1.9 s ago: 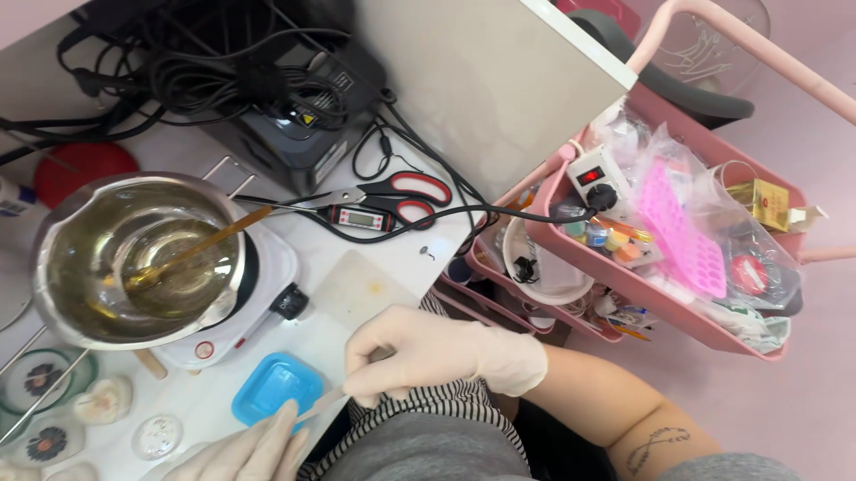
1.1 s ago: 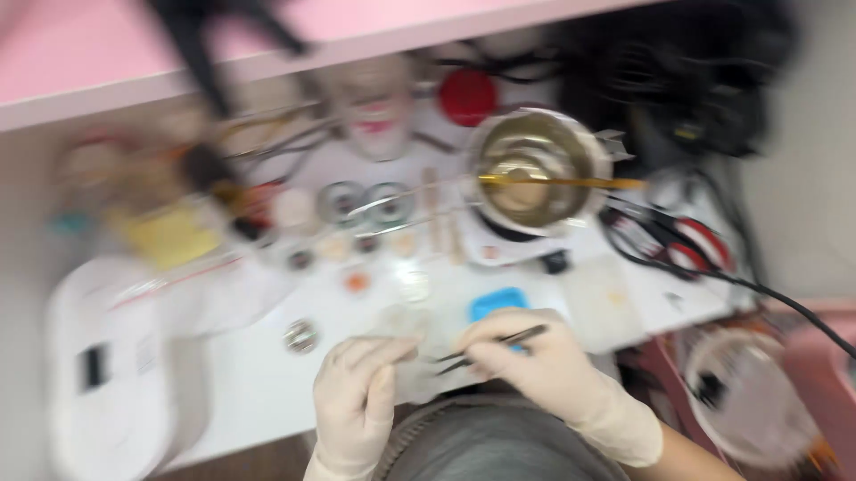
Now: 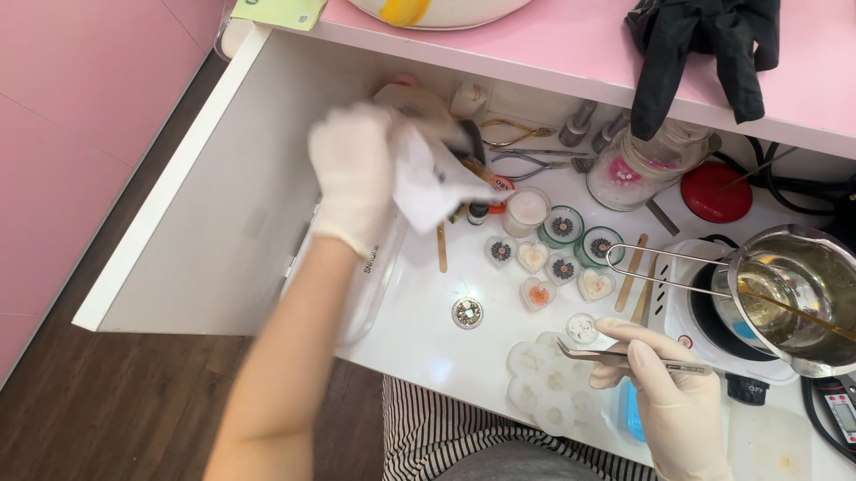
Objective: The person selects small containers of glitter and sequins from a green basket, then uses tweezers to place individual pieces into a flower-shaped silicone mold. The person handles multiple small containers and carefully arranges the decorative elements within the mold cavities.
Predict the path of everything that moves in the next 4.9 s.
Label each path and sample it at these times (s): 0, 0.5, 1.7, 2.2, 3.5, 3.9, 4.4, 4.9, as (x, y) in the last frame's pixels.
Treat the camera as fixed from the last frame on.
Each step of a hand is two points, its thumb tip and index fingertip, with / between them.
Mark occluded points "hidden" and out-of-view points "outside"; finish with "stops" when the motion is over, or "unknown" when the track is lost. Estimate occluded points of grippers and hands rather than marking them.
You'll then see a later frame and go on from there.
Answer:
curved metal tweezers: (631, 359) (637, 369) (661, 367) (590, 358) (609, 358) (599, 357) (601, 362) (613, 368)
white paper tissue: (425, 184) (421, 89) (448, 192) (448, 192) (398, 246) (342, 272) (365, 267) (418, 261)
clear zip bag with yellow sheet: (435, 150) (408, 110) (424, 168) stops
left hand: (388, 127)/(388, 125) (348, 65)/(346, 64) (468, 280)/(471, 231) (474, 328)/(461, 279) (364, 238)/(357, 237) (301, 286)/(295, 278) (304, 276)/(306, 247) (491, 134)/(492, 130)
right hand: (633, 350)/(609, 330) (639, 356)/(614, 339) (647, 372)/(644, 351) (584, 368)/(590, 349) (609, 368)/(610, 349) (600, 366)/(600, 347) (606, 372)/(605, 355) (616, 382)/(613, 360)

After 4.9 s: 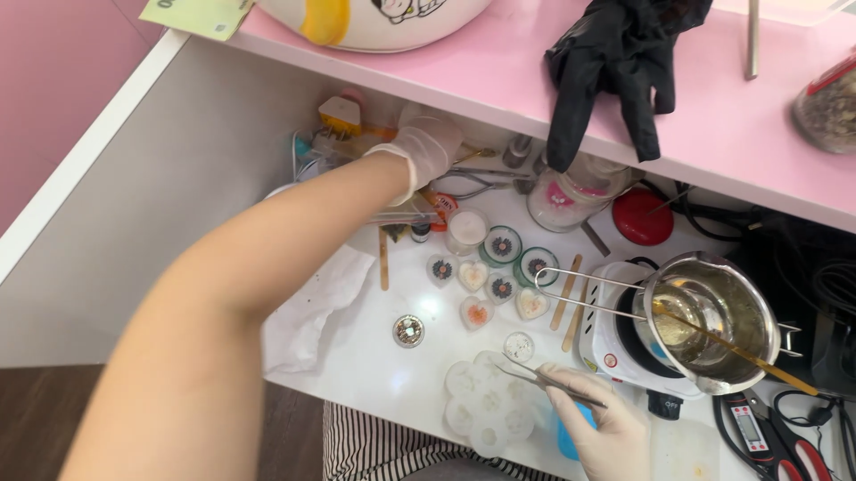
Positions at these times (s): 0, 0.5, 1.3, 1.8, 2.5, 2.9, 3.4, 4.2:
curved metal tweezers: (551, 382) (561, 390) (535, 396) (545, 400) (541, 399) (538, 401) (541, 401) (544, 405)
left hand: (441, 149)/(442, 145) (468, 146)/(471, 139) (430, 125)/(441, 120) (439, 129)/(447, 118) (427, 138)/(428, 132) (445, 147)/(449, 144) (452, 145)/(454, 141) (453, 108)/(453, 107)
right hand: (554, 395)/(551, 374) (564, 402)/(562, 382) (537, 406)/(537, 382) (548, 413)/(543, 389) (547, 415)/(540, 391) (542, 415)/(536, 391) (547, 414)/(540, 390) (549, 417)/(543, 394)

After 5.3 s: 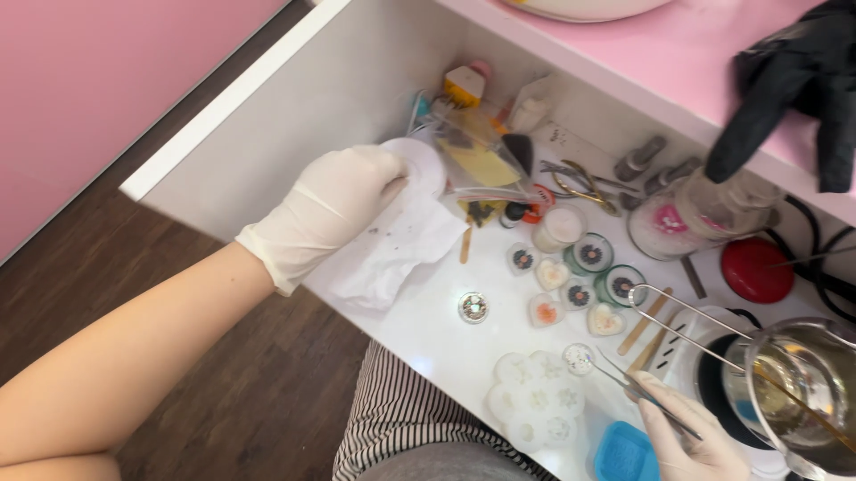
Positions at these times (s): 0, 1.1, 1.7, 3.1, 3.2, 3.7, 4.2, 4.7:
curved metal tweezers: (647, 397) (646, 426) (640, 429) (651, 405) (650, 402) (656, 409) (663, 432) (654, 433)
left hand: (401, 184)/(404, 178) (549, 130)/(547, 127) (533, 152)/(535, 145) (362, 216)/(365, 207) (363, 208)/(366, 202) (507, 161)/(530, 130) (537, 145)/(542, 141) (539, 145)/(544, 137)
right hand: (645, 409)/(644, 383) (644, 438)/(651, 414) (641, 445)/(642, 418) (649, 415)/(645, 387) (650, 414)/(648, 388) (656, 424)/(661, 399) (659, 443)/(665, 418) (655, 448)/(659, 421)

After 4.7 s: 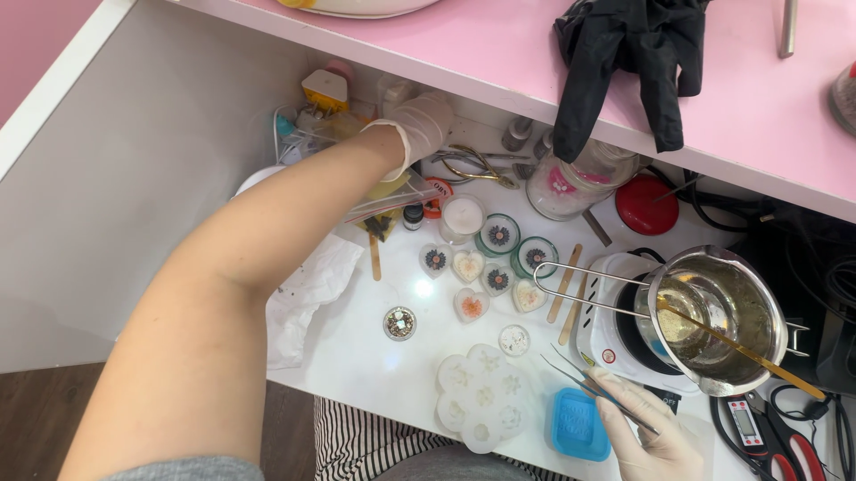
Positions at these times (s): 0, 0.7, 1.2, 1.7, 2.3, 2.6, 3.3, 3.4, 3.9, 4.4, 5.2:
curved metal tweezers: (599, 391) (597, 396) (596, 395) (600, 395) (598, 394) (595, 387) (611, 405) (609, 404) (605, 399) (602, 406) (533, 387)
left hand: (433, 131)/(435, 121) (461, 156)/(437, 114) (468, 154)/(447, 120) (462, 130)/(448, 109) (341, 155)/(350, 207) (238, 275)/(242, 261) (429, 132)/(440, 127) (427, 140)/(441, 138) (443, 142)/(447, 127) (433, 135)/(428, 121) (259, 321)/(268, 305)
right hand: (603, 406)/(601, 379) (600, 411)/(598, 381) (598, 409)/(598, 382) (602, 411)/(600, 381) (600, 410)/(596, 382) (600, 401)/(595, 374) (613, 417)/(613, 390) (613, 416)/(612, 389) (606, 413)/(604, 384) (605, 422)/(604, 394) (529, 395)/(530, 375)

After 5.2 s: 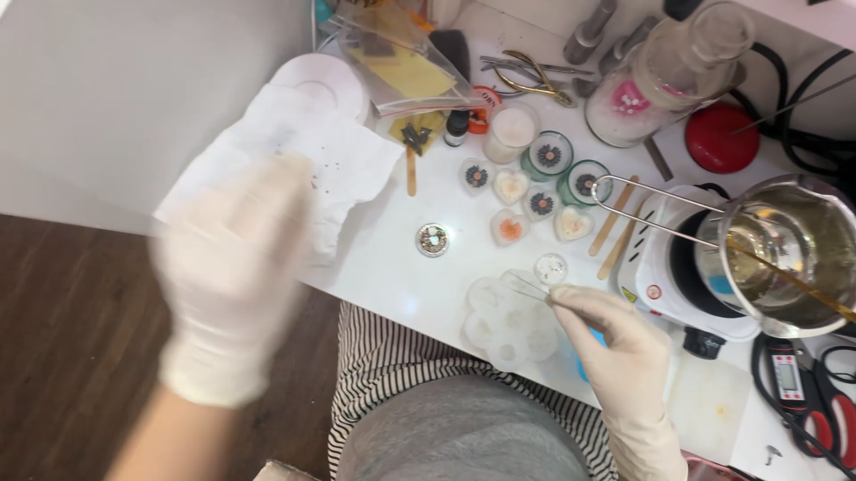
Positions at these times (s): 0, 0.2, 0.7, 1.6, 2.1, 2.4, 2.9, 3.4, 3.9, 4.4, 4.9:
curved metal tweezers: (564, 305) (532, 268) (490, 256) (545, 304) (559, 309) (556, 309) (568, 308) (598, 326) (580, 324) (575, 323) (566, 316)
small round jar of metallic sequins: (432, 239) (432, 239) (433, 241) (504, 289) (506, 293) (507, 294) (496, 286) (478, 260) (451, 248) (457, 253) (464, 256)
left hand: (293, 190)/(304, 169) (441, 272)/(438, 239) (445, 258)/(424, 208) (508, 309)/(507, 246) (507, 315)/(510, 246) (506, 316)/(510, 248) (498, 307)/(498, 242) (485, 281)/(474, 217) (461, 268)/(445, 209) (468, 274)/(451, 214) (473, 277)/(458, 217)
right hand: (559, 313)/(562, 293) (531, 276)/(537, 265) (481, 265)/(490, 252) (526, 304)/(546, 293) (539, 306)/(558, 299) (536, 307)/(554, 300) (554, 311)/(572, 302) (581, 328)/(601, 320) (567, 326)/(584, 321) (563, 322)/(577, 317) (556, 316)/(570, 310)

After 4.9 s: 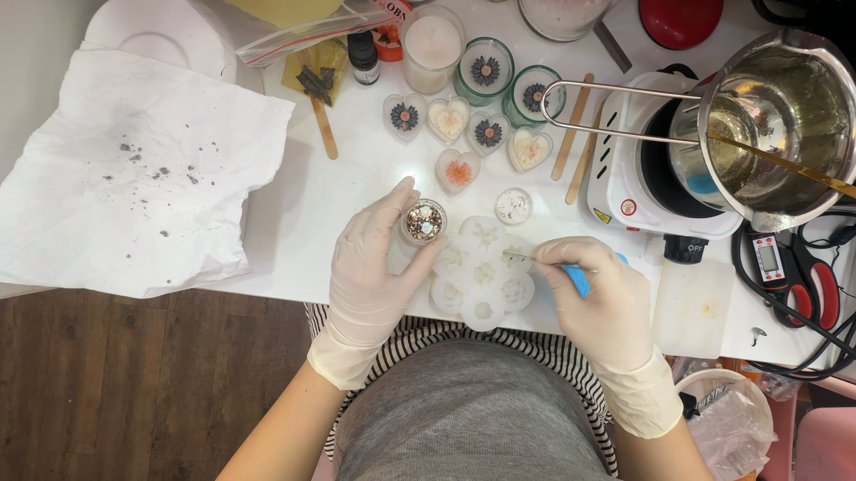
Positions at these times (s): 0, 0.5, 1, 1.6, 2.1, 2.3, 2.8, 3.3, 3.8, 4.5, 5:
curved metal tweezers: (551, 261) (554, 261) (554, 254) (560, 248) (564, 246) (579, 249) (592, 257) (576, 267) (570, 282) (556, 278) (508, 292)
small round jar of metallic sequins: (424, 222) (428, 224) (428, 224) (403, 203) (402, 184) stops
left hand: (439, 243)/(404, 178) (444, 246)/(410, 181) (442, 247)/(410, 183) (415, 221)/(386, 166) (414, 210)/(392, 159) (473, 284)/(471, 228) (510, 318)/(501, 245) (516, 313)/(514, 283) (526, 313)/(549, 330) (504, 311)/(527, 312) (485, 278)/(504, 294)
right hand: (540, 262)/(555, 254) (552, 265)/(562, 256) (548, 258)/(558, 248) (549, 251)/(558, 242) (550, 251)/(560, 240) (562, 257)/(575, 240) (575, 261)/(589, 242) (559, 272)/(576, 257) (563, 281)/(577, 274) (543, 273)/(552, 244) (529, 312)/(543, 280)

